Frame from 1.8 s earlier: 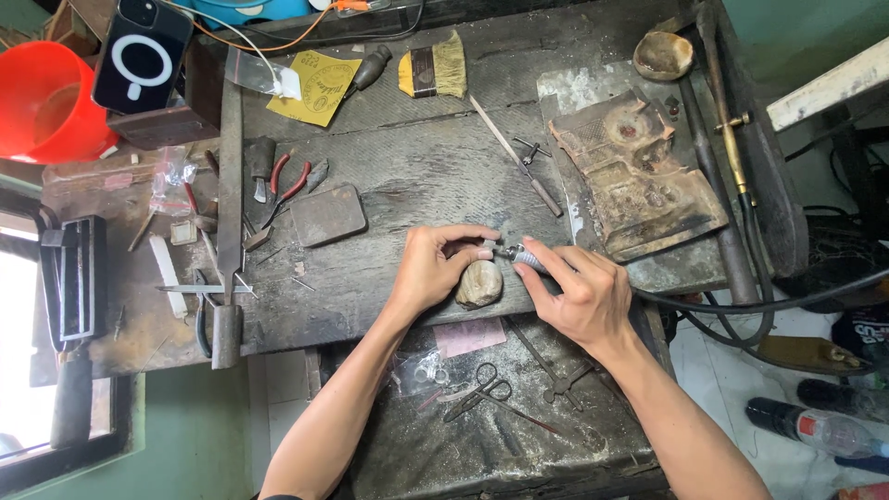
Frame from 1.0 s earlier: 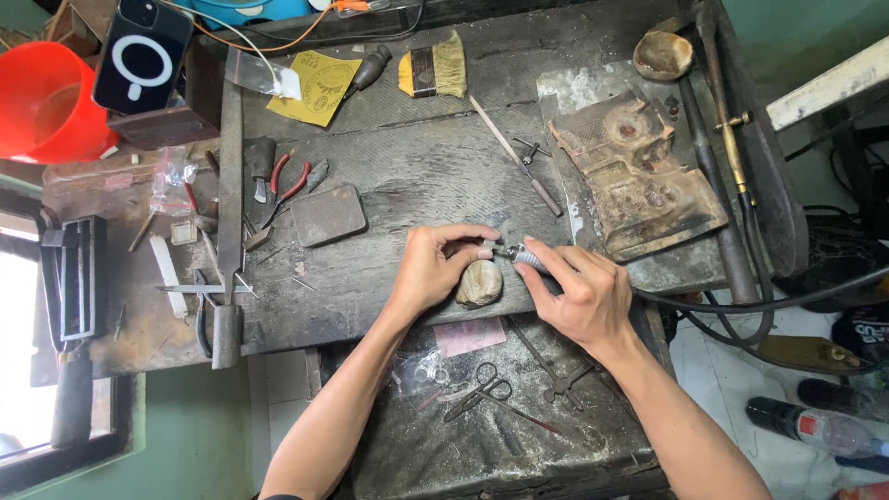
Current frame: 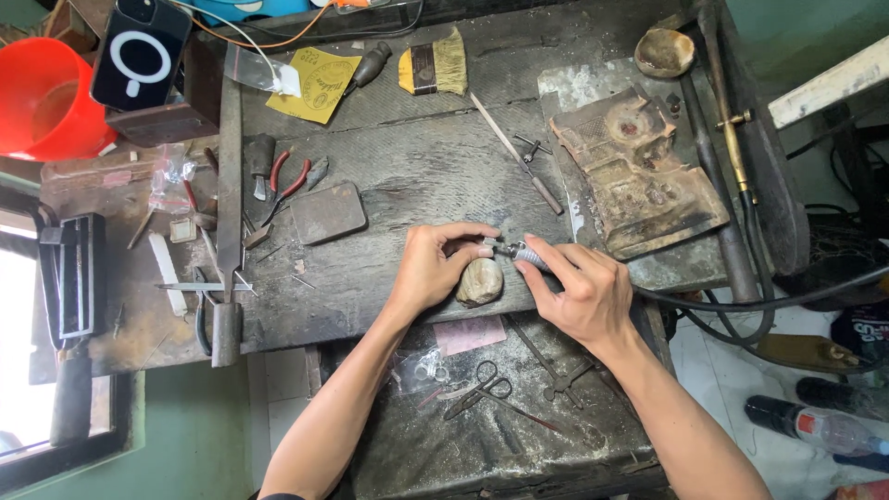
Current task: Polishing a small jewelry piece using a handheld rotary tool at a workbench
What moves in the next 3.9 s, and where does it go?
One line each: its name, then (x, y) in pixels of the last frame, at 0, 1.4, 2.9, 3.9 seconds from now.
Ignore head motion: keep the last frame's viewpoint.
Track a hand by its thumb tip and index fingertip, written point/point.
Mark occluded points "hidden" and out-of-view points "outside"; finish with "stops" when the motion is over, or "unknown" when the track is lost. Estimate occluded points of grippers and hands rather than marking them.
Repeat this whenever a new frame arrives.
right hand: (520, 259)/(526, 241) (521, 258)/(527, 239) (535, 257)/(545, 237) (531, 258)/(543, 236)

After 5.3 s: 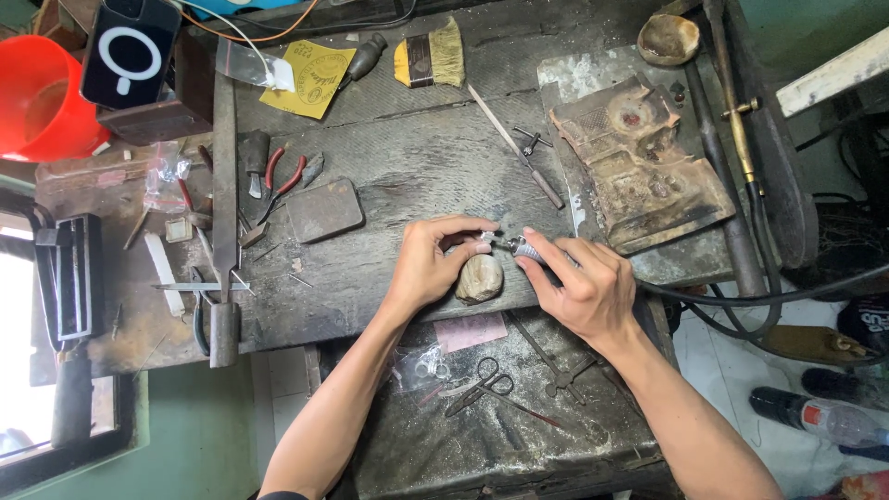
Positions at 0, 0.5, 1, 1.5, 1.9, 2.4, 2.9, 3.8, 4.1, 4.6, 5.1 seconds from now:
left hand: (492, 247)/(497, 225) (492, 247)/(496, 224) (491, 246)/(495, 223) (494, 246)/(496, 223) (493, 247)/(495, 226) (491, 247)/(495, 226) (490, 246)/(495, 226) (491, 245)/(495, 222) (487, 247)/(483, 223) (486, 245)/(474, 230) (489, 243)/(476, 227)

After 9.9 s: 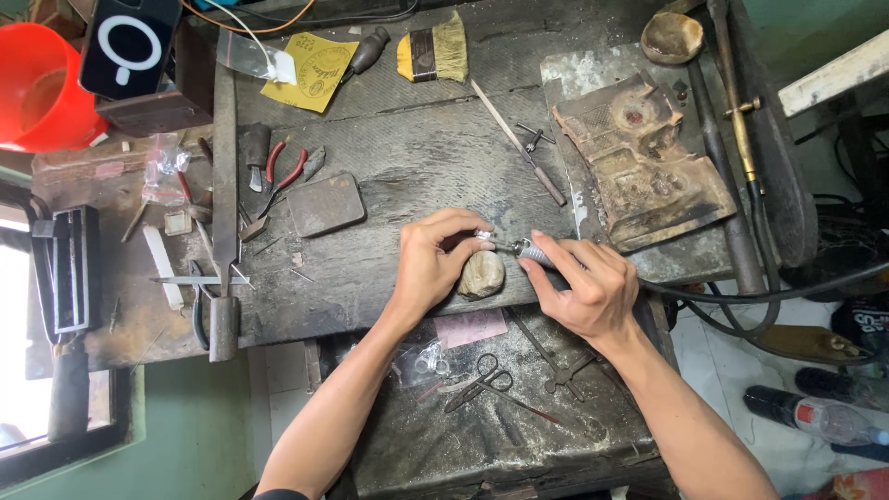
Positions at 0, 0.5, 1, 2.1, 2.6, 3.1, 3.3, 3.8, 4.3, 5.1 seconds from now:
left hand: (493, 242)/(493, 229) (486, 240)/(485, 211) (486, 242)/(491, 224) stops

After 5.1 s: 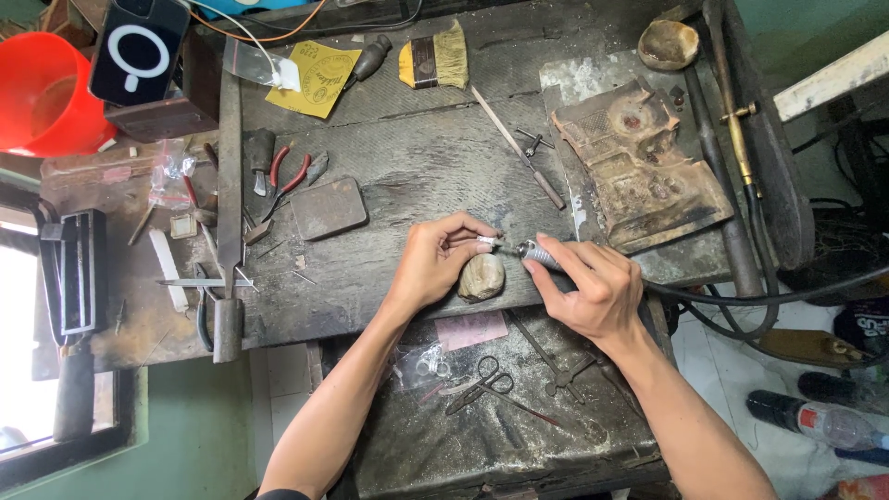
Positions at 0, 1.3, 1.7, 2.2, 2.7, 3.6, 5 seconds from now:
left hand: (489, 244)/(493, 229) (486, 245)/(484, 231) (483, 238)/(484, 224) (483, 243)/(478, 212) (493, 244)/(493, 220) stops

